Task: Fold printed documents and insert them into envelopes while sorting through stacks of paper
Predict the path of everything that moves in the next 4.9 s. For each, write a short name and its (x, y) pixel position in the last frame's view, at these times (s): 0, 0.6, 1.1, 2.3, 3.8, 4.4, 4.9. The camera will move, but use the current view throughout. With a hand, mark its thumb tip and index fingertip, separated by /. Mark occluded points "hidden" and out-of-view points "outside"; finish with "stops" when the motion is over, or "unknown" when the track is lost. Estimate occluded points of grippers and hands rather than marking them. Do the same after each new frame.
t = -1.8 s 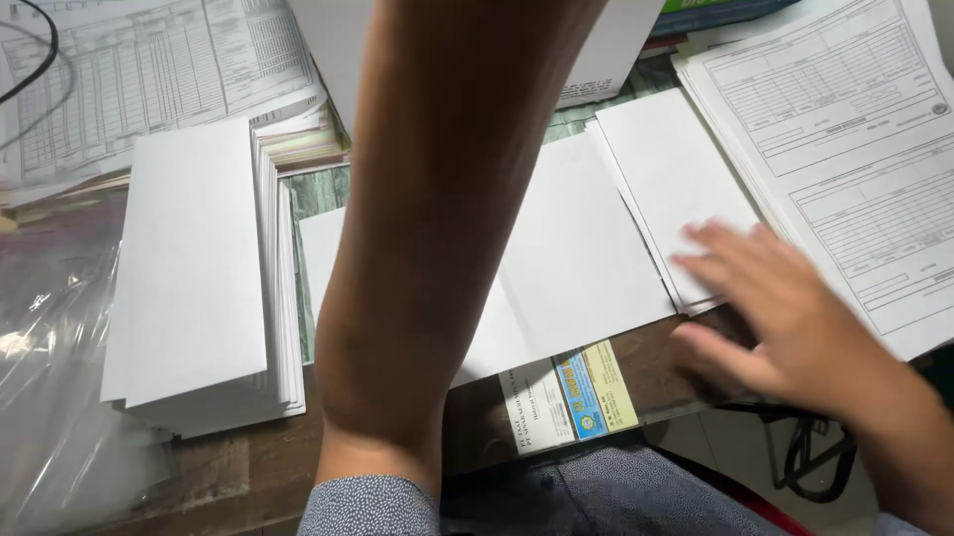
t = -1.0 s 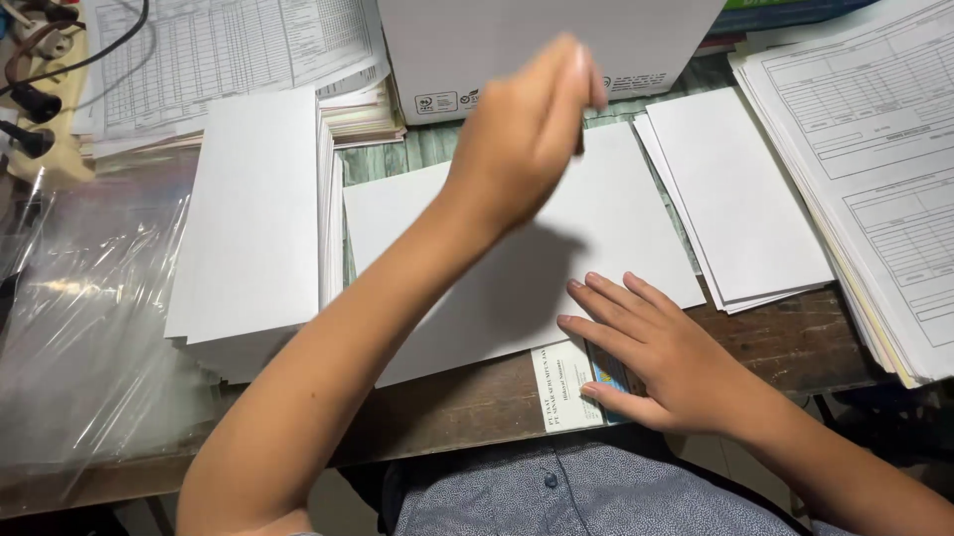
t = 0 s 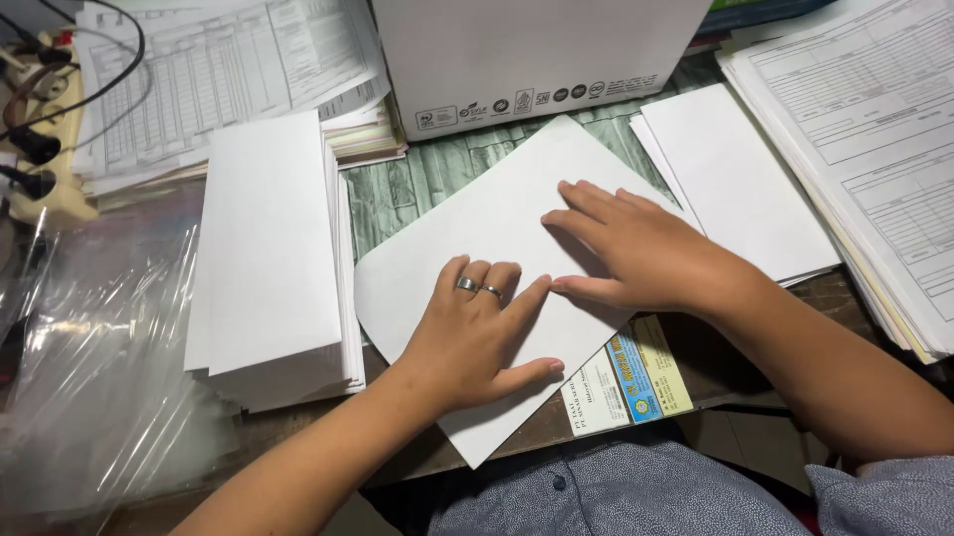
printed paper form with blank back: (525, 283) (542, 293) (568, 281) (566, 232) (572, 197) (553, 225) (528, 239)
left hand: (561, 367)/(545, 279) (540, 352)/(515, 248) (532, 332)/(505, 240) (426, 260)/(441, 188) (506, 259)/(539, 234) (513, 264)/(526, 267) (517, 305)/(493, 299)
right hand: (551, 288)/(549, 219) (570, 242)/(574, 178) (598, 289)/(576, 194) (619, 139)/(617, 112) (639, 119)/(631, 110) (620, 148)/(606, 142) (614, 276)/(587, 214)

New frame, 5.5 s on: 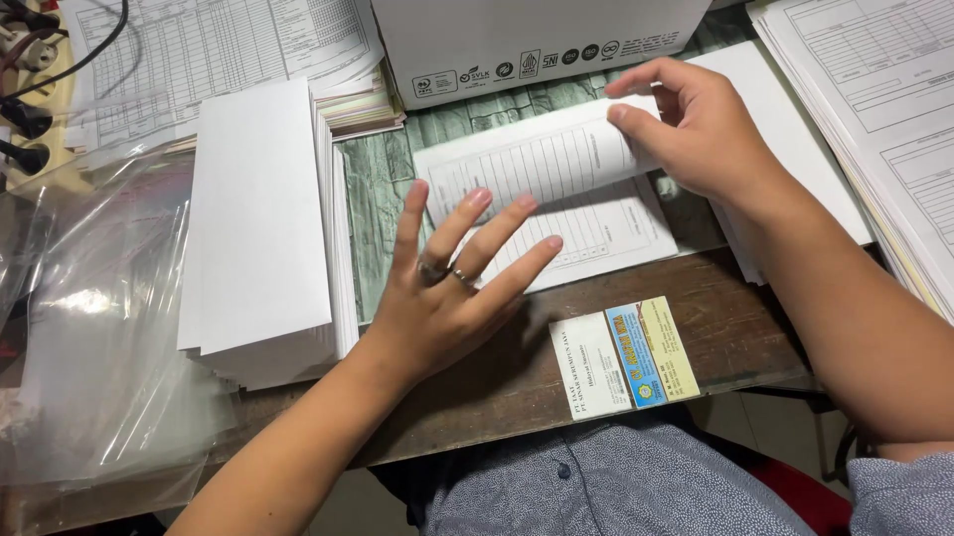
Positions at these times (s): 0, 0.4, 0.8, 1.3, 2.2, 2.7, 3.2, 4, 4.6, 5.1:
printed paper form with blank back: (544, 194) (538, 183) (530, 241) (527, 249) (522, 232) (544, 260) (550, 259) (562, 203) (522, 171) (547, 220)
left hand: (529, 269)/(550, 238) (540, 292)/(514, 194) (543, 313)/(507, 235) (542, 308)/(530, 225) (488, 254)/(479, 229) (473, 262)/(499, 246) (482, 262)/(503, 247) (440, 198)/(446, 188) (535, 298)/(556, 302) (579, 394)/(573, 325)
right hand: (613, 116)/(607, 99) (604, 130)/(615, 48) (557, 232)/(534, 173) (534, 253)/(531, 157) (567, 304)/(535, 256) (584, 208)/(582, 146) (592, 215)/(607, 182) (647, 99)/(640, 92) (696, 70)/(654, 99) (616, 155)/(598, 118)

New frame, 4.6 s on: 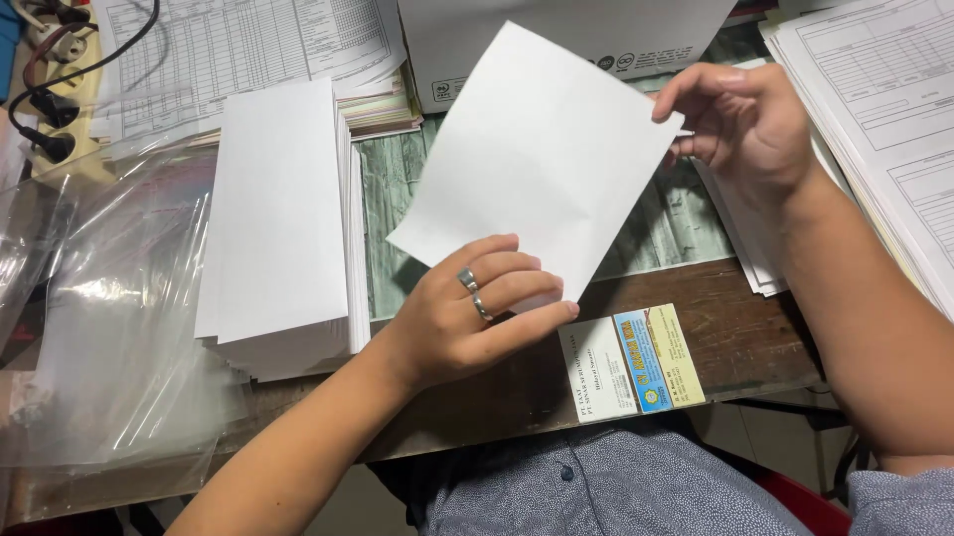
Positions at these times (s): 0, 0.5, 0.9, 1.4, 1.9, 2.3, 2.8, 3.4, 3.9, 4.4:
printed paper form with blank back: (537, 176) (558, 225) (556, 192) (556, 193) (553, 202) (559, 235) (561, 256) (581, 231) (581, 257) (541, 303)
left hand: (547, 299)/(567, 303) (585, 395)/(581, 327) (534, 309)/(532, 277) (537, 305)/(548, 252) (550, 318)/(548, 241) (559, 306)/(557, 226) (537, 267)/(532, 206) (500, 245)/(492, 236) (526, 277)/(496, 289) (524, 265)/(536, 255)
right hand: (708, 85)/(667, 112) (627, 164)/(610, 128) (617, 172)/(611, 174) (616, 167)/(603, 141) (655, 174)/(609, 172) (607, 279)/(587, 237) (584, 278)/(591, 224) (646, 135)/(634, 137) (633, 127)/(616, 140) (576, 175)/(567, 168)

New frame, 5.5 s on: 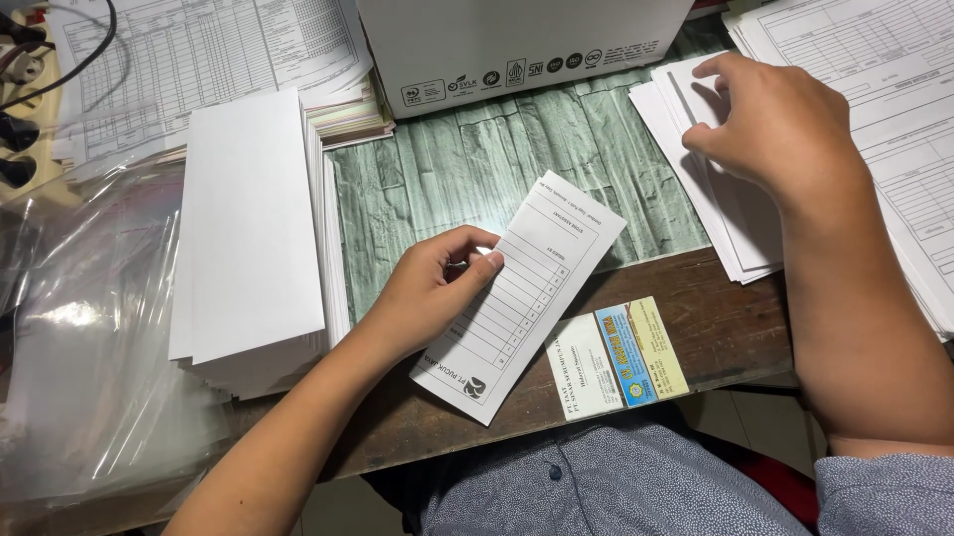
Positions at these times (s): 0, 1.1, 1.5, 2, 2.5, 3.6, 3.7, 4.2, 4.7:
printed paper form with blank back: (519, 295) (509, 267) (509, 256) (610, 155) (683, 136) (565, 249) (577, 241) (616, 258) (592, 267)
white envelope: (753, 164) (606, 279) (579, 269) (544, 267) (512, 264) (490, 332) (490, 333) (494, 318) (504, 327)
left hand: (499, 258)/(510, 257) (466, 241)/(481, 231) (470, 232)/(464, 220) (510, 316)/(527, 269) (501, 300)/(495, 297) (542, 351)/(534, 292) (536, 372)/(538, 288) (561, 348)/(518, 290) (531, 314)/(525, 302)
right hand: (699, 135)/(701, 76) (569, 195)/(558, 188) (527, 213)/(513, 202) (614, 77)/(603, 65) (643, 91)/(626, 68) (545, 183)/(526, 161) (550, 183)/(529, 159) (556, 216)/(533, 204) (544, 230)/(522, 208)

